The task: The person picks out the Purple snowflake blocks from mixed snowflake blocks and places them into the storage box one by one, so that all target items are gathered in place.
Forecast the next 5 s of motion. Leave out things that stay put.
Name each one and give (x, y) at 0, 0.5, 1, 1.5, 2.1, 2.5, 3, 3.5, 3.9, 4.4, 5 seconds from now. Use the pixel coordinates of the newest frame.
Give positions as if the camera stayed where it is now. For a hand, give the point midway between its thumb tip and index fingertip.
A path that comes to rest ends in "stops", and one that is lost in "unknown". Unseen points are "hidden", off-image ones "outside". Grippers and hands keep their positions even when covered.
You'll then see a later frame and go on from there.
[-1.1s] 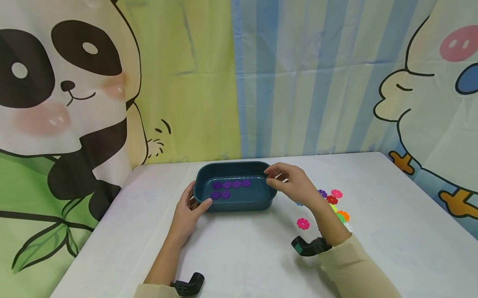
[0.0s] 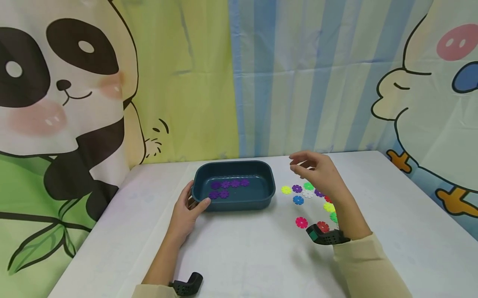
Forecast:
purple snowflake block: (319, 193) (319, 193) (319, 193) (319, 193) (319, 191) (319, 192) (320, 192) (320, 193) (320, 192) (320, 181) (321, 169)
right hand: (290, 164) (304, 163) (316, 175) (320, 185) (318, 190) (318, 193) (319, 193) (319, 194) (318, 193) (319, 182) (322, 169)

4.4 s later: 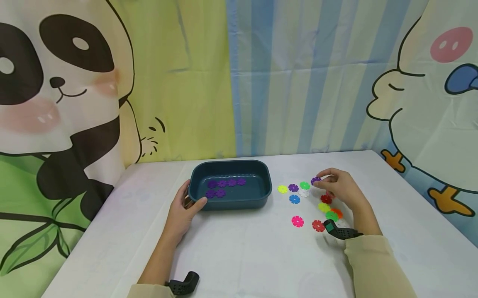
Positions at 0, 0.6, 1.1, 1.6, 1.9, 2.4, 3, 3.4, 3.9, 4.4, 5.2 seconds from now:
purple snowflake block: (316, 180) (317, 169) (319, 161) (309, 158) (302, 159) (286, 159) (270, 162) (260, 165) (249, 166) (239, 168) (232, 181)
right hand: (315, 181) (318, 168) (320, 160) (310, 157) (303, 159) (287, 158) (270, 162) (260, 164) (250, 166) (239, 168) (229, 183)

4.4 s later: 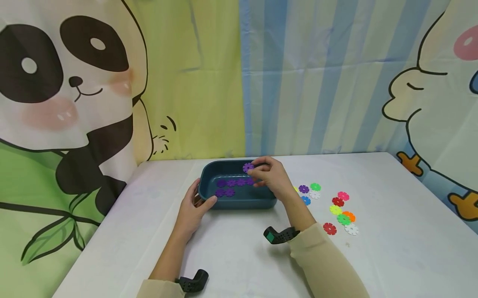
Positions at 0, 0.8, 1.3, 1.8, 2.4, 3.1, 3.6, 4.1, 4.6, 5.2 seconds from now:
purple snowflake block: (249, 168) (242, 180) (240, 190) stops
right hand: (248, 168) (238, 183) (239, 191) (238, 189) (234, 186) (240, 180) (249, 177) (254, 177) (263, 170) (277, 167)

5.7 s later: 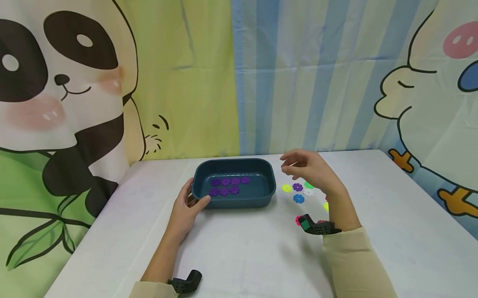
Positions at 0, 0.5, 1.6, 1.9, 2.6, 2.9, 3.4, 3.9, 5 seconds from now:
purple snowflake block: (297, 187) (297, 187) (297, 187) (297, 187) (297, 186) (297, 186) (297, 186) (296, 181) (293, 168)
right hand: (280, 166) (292, 166) (300, 178) (299, 182) (295, 186) (295, 187) (295, 187) (294, 182) (292, 168)

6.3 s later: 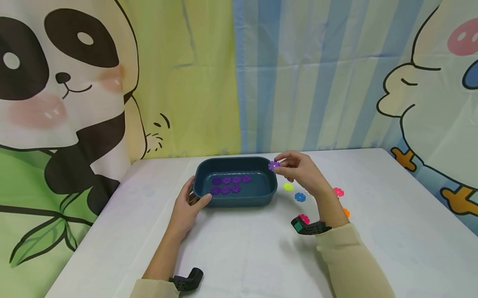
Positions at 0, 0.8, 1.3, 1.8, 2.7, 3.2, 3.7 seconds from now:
purple snowflake block: (274, 166) (258, 170) (248, 176) (244, 187) stops
right hand: (273, 166) (256, 170) (245, 177) (241, 182) (243, 178) (251, 175) (266, 178)

